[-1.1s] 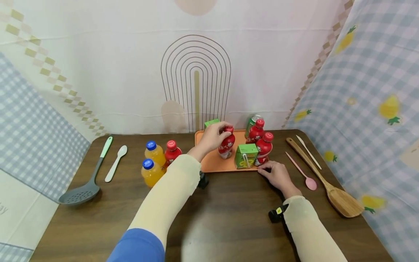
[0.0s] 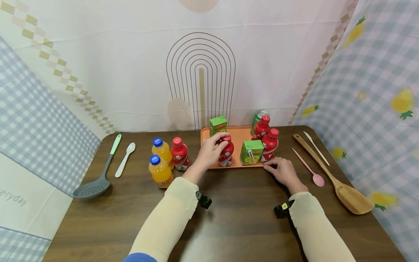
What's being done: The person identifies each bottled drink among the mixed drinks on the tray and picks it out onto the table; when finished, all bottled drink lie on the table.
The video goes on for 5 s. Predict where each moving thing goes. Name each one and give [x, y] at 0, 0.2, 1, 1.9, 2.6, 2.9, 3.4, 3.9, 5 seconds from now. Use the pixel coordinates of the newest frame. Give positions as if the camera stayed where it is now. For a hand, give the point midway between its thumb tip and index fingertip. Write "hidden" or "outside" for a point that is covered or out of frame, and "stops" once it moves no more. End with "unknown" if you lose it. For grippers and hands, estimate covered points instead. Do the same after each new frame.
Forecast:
red drink bottle: [226, 152] [226, 152] [225, 152] [207, 160] [189, 174] [186, 174] [183, 173] stops
left hand: [231, 138] [230, 138] [230, 140] [210, 146] [191, 160] [187, 161] [184, 160] [183, 158] [181, 157]

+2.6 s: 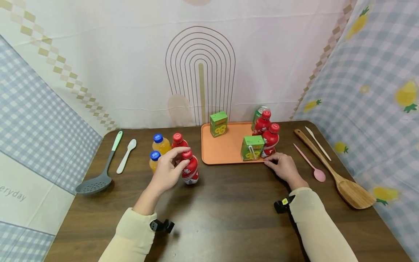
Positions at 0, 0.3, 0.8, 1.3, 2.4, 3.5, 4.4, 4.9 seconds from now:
red drink bottle: [189, 169] [186, 169] [183, 168] [182, 167] [180, 166] [178, 161] stops
left hand: [191, 155] [187, 157] [184, 156] [183, 154] [182, 153] [190, 147] [250, 138] [262, 120]

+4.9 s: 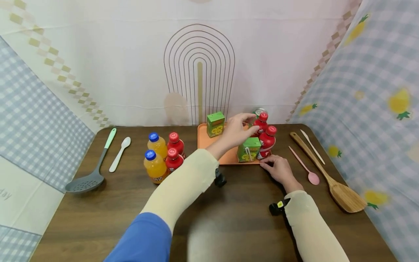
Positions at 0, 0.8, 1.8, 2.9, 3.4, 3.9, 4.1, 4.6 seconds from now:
red drink bottle: [261, 123] [262, 124] [260, 126] [235, 132] [228, 137] [224, 145] stops
left hand: [260, 122] [269, 115] [269, 116] [245, 117] [237, 121] [232, 128] [231, 131] [230, 132]

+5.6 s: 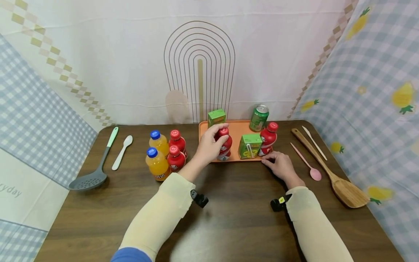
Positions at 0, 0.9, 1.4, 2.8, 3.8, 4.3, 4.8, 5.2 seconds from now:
red drink bottle: [224, 145] [189, 177] [178, 182] [153, 184] stops
left hand: [230, 130] [192, 162] [179, 168] [151, 171] [152, 170] [151, 169] [161, 171] [192, 173]

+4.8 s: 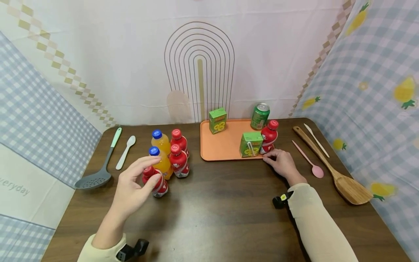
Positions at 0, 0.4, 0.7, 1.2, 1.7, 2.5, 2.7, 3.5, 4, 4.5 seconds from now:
red drink bottle: [268, 136] [268, 136] [268, 136] [268, 136] [268, 136] [269, 137] [269, 137] [264, 126] [250, 123] [240, 128]
left hand: [162, 169] [192, 170] [231, 157] [269, 126] [277, 124] [277, 123] [276, 123] [270, 116] [256, 113] [247, 114]

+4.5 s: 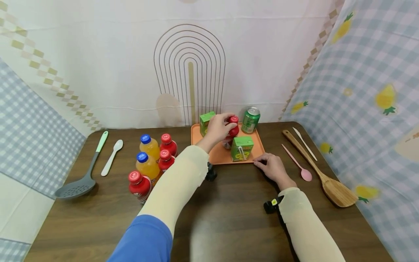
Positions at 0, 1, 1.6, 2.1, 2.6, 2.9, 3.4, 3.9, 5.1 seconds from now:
red drink bottle: [231, 132] [221, 143] [219, 143] [219, 143] [220, 143] [222, 143] [217, 154] [201, 171] [169, 187]
left hand: [238, 118] [225, 127] [225, 129] [225, 128] [227, 128] [227, 128] [224, 139] [207, 156] [171, 172]

